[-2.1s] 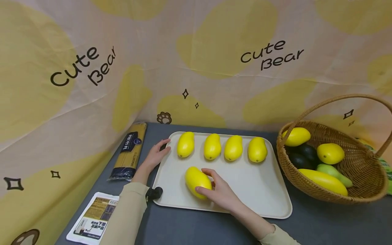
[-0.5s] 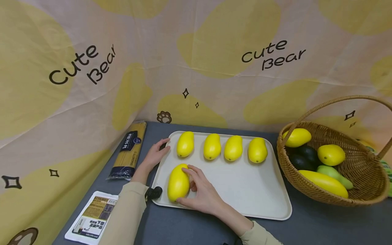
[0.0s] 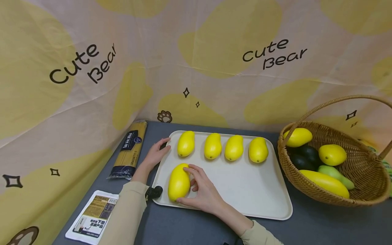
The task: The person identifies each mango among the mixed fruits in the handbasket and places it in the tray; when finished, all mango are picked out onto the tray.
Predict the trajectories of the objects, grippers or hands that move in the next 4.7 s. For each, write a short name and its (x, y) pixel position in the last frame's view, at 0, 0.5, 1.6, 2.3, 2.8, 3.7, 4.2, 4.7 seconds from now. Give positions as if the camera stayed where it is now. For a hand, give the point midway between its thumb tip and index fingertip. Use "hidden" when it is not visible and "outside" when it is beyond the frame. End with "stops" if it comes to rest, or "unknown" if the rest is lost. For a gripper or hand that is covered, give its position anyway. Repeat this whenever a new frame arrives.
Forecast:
yellow mango: (298, 137) (298, 137) (298, 137) (298, 137) (303, 138) (314, 141) (291, 160) (244, 180)
right hand: (177, 184) (180, 181) (285, 152) (298, 132) unknown

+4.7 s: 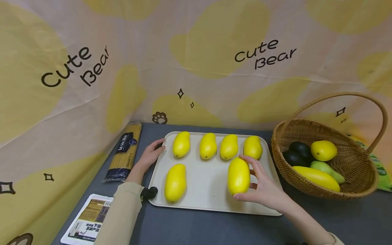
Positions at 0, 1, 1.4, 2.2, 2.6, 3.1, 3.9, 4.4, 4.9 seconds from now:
yellow mango: (238, 178) (208, 188) (206, 188) (205, 189) stops
right hand: (235, 174) (202, 187) (201, 187) (199, 186) (198, 187) (198, 187) (236, 172) (315, 139) (315, 148)

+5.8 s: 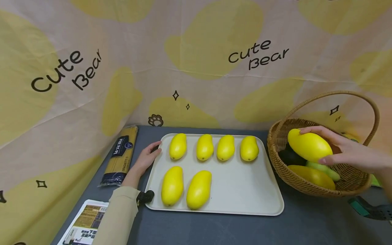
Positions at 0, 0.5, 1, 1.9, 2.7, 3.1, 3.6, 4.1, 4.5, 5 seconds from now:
yellow mango: (309, 146) (257, 174) (232, 182) (231, 186) stops
right hand: (305, 144) (256, 172) (228, 181) (227, 189) (231, 192) (231, 192) (230, 194) (231, 194) (236, 189) (287, 162)

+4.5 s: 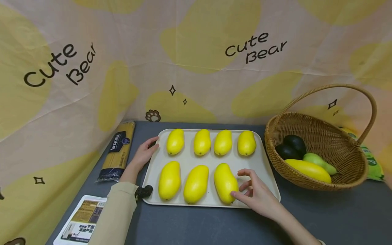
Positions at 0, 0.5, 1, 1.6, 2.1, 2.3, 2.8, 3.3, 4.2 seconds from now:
yellow mango: (308, 171) (308, 171) (308, 170) (307, 163) (297, 148) (286, 161) (268, 181) (253, 185) hidden
right hand: (233, 184) (284, 157) (301, 169) (299, 160) (298, 143) (285, 153) (263, 174) (250, 171) unknown

